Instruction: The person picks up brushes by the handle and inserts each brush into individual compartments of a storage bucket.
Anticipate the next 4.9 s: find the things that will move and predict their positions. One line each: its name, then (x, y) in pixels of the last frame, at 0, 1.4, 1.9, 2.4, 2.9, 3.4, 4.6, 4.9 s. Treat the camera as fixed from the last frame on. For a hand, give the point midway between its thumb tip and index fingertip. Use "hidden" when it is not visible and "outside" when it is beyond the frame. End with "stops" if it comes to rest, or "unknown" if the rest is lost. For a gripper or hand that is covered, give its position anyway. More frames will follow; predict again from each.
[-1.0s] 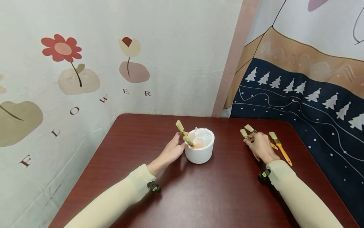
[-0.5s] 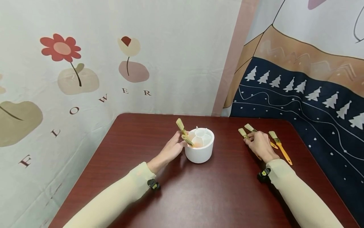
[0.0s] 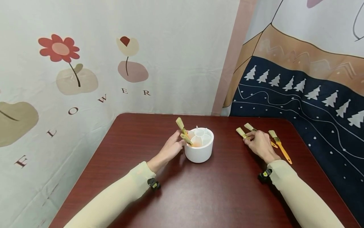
yellow-handled paintbrush: (247, 139) (240, 136) (236, 136) (233, 138) (229, 138) (222, 135) (208, 132) (206, 134)
left hand: (182, 137) (188, 145) (186, 145) (185, 144) (185, 143) (185, 142) (185, 141) (185, 139)
right hand: (240, 138) (233, 135) (229, 135) (225, 135) (223, 135) (217, 133) (204, 133) (202, 136)

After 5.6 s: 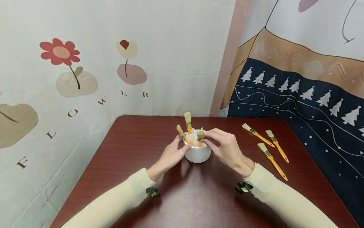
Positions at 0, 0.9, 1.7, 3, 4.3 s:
yellow-handled paintbrush: (201, 138) (198, 144) (197, 143) (190, 140) (190, 140)
right hand: (197, 139) (194, 146) (194, 147) (201, 143) (217, 133)

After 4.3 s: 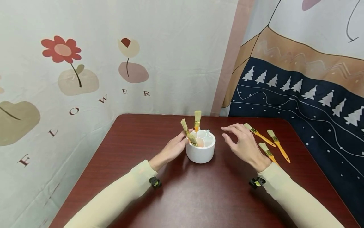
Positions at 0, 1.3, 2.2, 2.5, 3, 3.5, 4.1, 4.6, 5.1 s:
left hand: (186, 134) (180, 136) (187, 143) (188, 142) (187, 141) stops
right hand: (218, 133) (234, 126) (244, 127) (245, 128) (246, 129) (249, 130) (250, 131) (248, 134) (247, 129)

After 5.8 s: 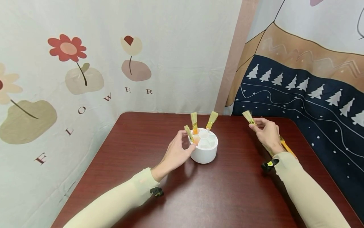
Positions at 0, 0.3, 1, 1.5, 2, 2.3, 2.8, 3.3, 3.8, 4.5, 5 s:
yellow-handled paintbrush: (255, 127) (251, 127) (241, 128) (235, 131) (230, 133) (226, 133) (218, 129) (209, 131) (204, 137) (198, 141) (198, 141)
right hand: (247, 122) (243, 121) (234, 123) (228, 127) (224, 130) (221, 131) (213, 129) (204, 131) (198, 139) (195, 146) (195, 146)

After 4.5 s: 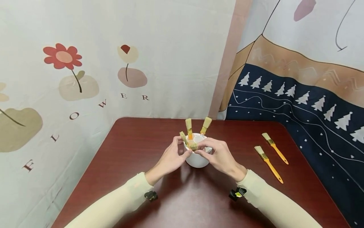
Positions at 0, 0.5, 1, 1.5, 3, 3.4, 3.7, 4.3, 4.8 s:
right hand: (190, 151) (190, 151) (191, 152) (191, 152) (220, 148) (232, 148) (238, 147) (254, 148) (258, 156)

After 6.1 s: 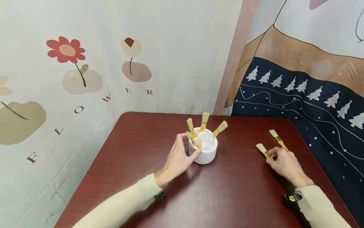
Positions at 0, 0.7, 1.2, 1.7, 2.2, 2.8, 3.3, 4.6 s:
yellow-handled paintbrush: (271, 158) (263, 155) (255, 157) (245, 155) (239, 151) (232, 148) (228, 146) (209, 138)
right hand: (264, 157) (254, 152) (248, 156) (238, 156) (232, 152) (225, 149) (222, 145) (205, 137)

